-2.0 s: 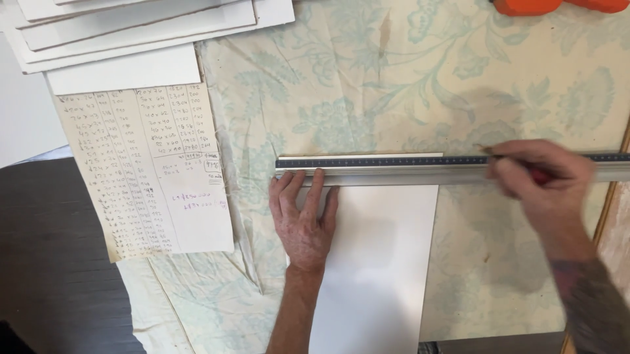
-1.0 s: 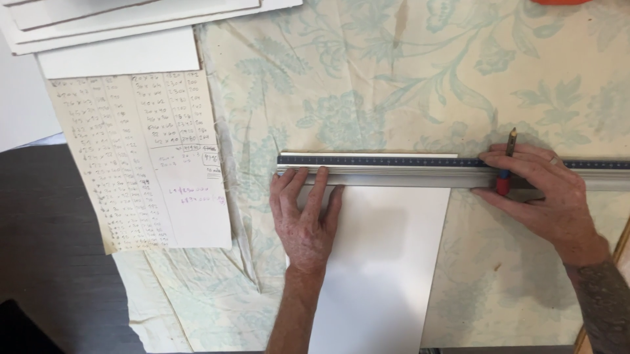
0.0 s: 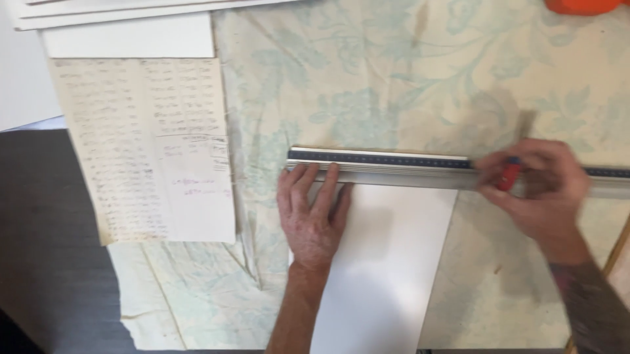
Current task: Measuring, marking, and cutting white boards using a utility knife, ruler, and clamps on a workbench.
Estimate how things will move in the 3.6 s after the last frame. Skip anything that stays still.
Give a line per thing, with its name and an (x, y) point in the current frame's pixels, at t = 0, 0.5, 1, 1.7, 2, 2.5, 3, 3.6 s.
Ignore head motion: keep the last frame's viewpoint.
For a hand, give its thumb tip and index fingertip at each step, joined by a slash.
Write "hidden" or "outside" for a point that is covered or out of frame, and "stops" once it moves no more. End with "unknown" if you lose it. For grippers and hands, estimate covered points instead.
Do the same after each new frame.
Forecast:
long metal ruler with blue scale: (492, 176) (506, 174) (508, 172) (505, 172) (506, 172) (508, 173) (515, 200) (492, 342)
pencil with red and blue cap: (514, 162) (468, 154) (465, 161) (460, 158) (459, 157) (501, 151) (561, 214) outside
left hand: (348, 184)/(336, 168) (349, 181)/(337, 166) (349, 180)/(337, 165) (348, 180)/(337, 164) (348, 180)/(337, 164) (349, 180)/(337, 164) (341, 197)/(327, 183) (322, 308)/(314, 303)
right hand: (484, 183)/(512, 152) (438, 149)/(451, 145) (430, 158)/(435, 154) (430, 153)/(435, 154) (429, 152)/(434, 153) (463, 146)/(460, 140) (520, 216)/(529, 204) (465, 344)/(472, 346)

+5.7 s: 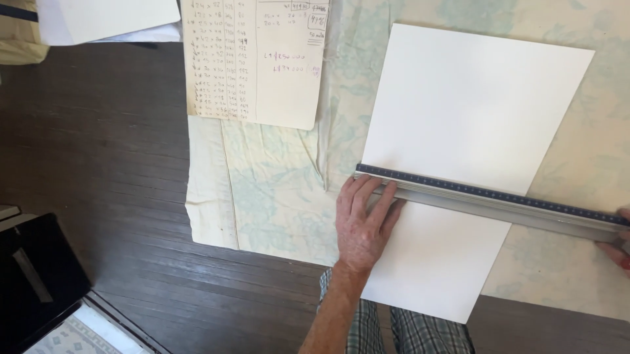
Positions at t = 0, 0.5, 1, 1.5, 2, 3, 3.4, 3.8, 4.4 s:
long metal ruler with blue scale: (527, 211) (529, 211) (530, 215) (532, 216) (599, 222) (582, 215) (581, 216) (582, 216) (581, 222)
pencil with red and blue cap: hidden hidden outside outside (584, 223) (516, 197) (516, 197) (517, 196) (580, 236)
wide white board: (443, 187) (443, 187) (443, 187) (443, 187) (443, 187) (443, 187) (443, 187) (443, 187) (431, 181)
left hand: (403, 200)/(397, 184) (400, 196)/(395, 184) (399, 196)/(394, 185) (401, 197)/(394, 183) (398, 195)/(394, 182) (397, 198)/(395, 180) (397, 197)/(394, 180) (397, 198)/(394, 181) (406, 290)/(434, 281)

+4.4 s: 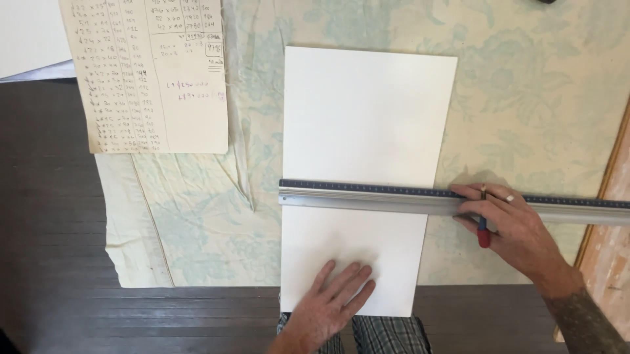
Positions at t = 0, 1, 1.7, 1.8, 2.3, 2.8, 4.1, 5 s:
long metal ruler with blue scale: (482, 206) (447, 239) (433, 240) (435, 242) (439, 243) (468, 245) (439, 244) (472, 242)
pencil with red and blue cap: (483, 218) (476, 256) (447, 255) (446, 255) (446, 250) (447, 249) (445, 249) (418, 235)
wide white board: (359, 187) (359, 141) stops
left hand: (352, 296)/(373, 282) (349, 247)/(357, 238) (347, 245)/(357, 236) (343, 242)/(356, 236) (345, 241)/(353, 237) (351, 241)/(358, 232) (352, 242)/(353, 234) (354, 242)/(360, 233)
right hand: (461, 223)/(460, 213) (458, 259)/(464, 255) (418, 253)/(433, 246) (416, 254)/(433, 247) (414, 252)/(431, 240) (414, 252)/(432, 241) (414, 250)/(432, 242) (393, 226)/(391, 220)

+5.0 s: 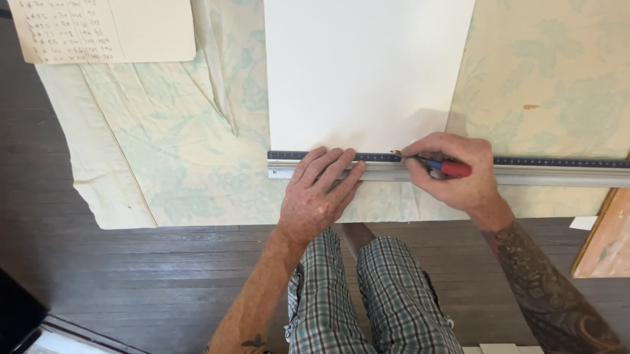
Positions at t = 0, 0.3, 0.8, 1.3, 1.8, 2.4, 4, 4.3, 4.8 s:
long metal ruler with blue scale: (497, 170) (494, 171) (494, 170) (493, 169) (496, 169) (495, 172) (432, 188) (427, 194) (443, 197)
pencil with red and blue cap: (433, 164) (428, 159) (429, 155) (428, 154) (426, 155) (503, 183) (523, 206) (502, 206) (494, 204)
left hand: (359, 179)/(366, 167) (360, 180)/(366, 168) (361, 180)/(367, 167) (360, 180)/(367, 167) (360, 180)/(367, 168) (358, 175)/(360, 165) (344, 199)/(345, 189) (347, 201)/(346, 189) (350, 201)/(344, 188)
right hand: (404, 157)/(402, 149) (397, 157)/(397, 146) (398, 150)/(395, 147) (395, 150)/(394, 148) (394, 148)/(392, 148) (460, 194)/(474, 169) (491, 204)/(495, 179) (467, 208)/(479, 197) (461, 213)/(471, 196)

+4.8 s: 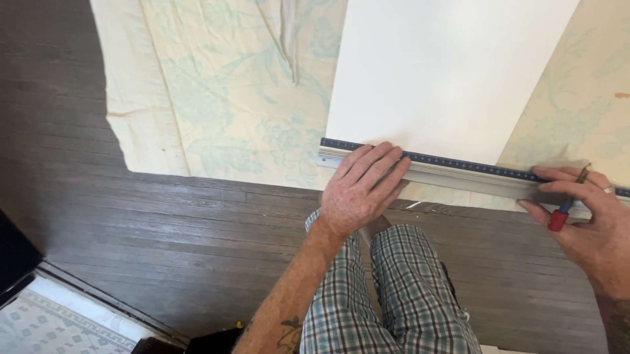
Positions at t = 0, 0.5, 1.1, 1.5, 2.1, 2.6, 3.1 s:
long metal ruler with blue scale: (517, 185) (491, 180) (569, 189) (571, 188) (570, 188) (570, 187) (577, 189)
pencil with red and blue cap: (568, 202) (572, 202) (503, 173) (494, 175) (493, 174) (493, 174) (514, 170)
right hand: (524, 207)/(541, 189) (526, 201)/(547, 189) (465, 165)/(470, 154) (464, 165)/(470, 158) (460, 161)/(468, 155) (460, 161)/(467, 153) (476, 156)/(480, 148)

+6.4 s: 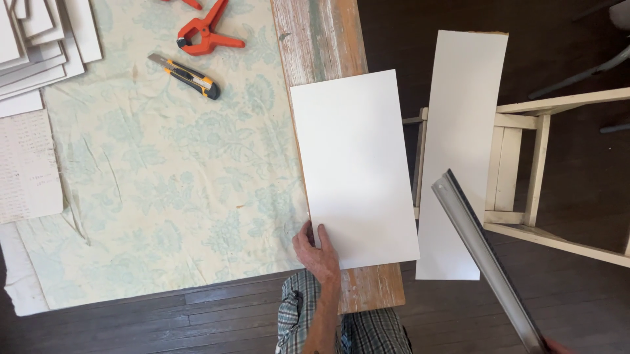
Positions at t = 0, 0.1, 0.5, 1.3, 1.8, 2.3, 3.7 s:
long metal ruler with blue scale: hidden hidden (440, 248) (354, 167) (350, 162) (351, 172) (349, 181)
pencil with red and blue cap: hidden hidden (622, 312) (413, 295) (389, 307) (392, 314) (394, 308)
left hand: (322, 226)/(310, 223) (321, 227)/(309, 224) (285, 216)/(293, 207) (371, 200)/(357, 197) (359, 205)/(354, 178) (364, 218)/(358, 182) (365, 232)/(360, 187)

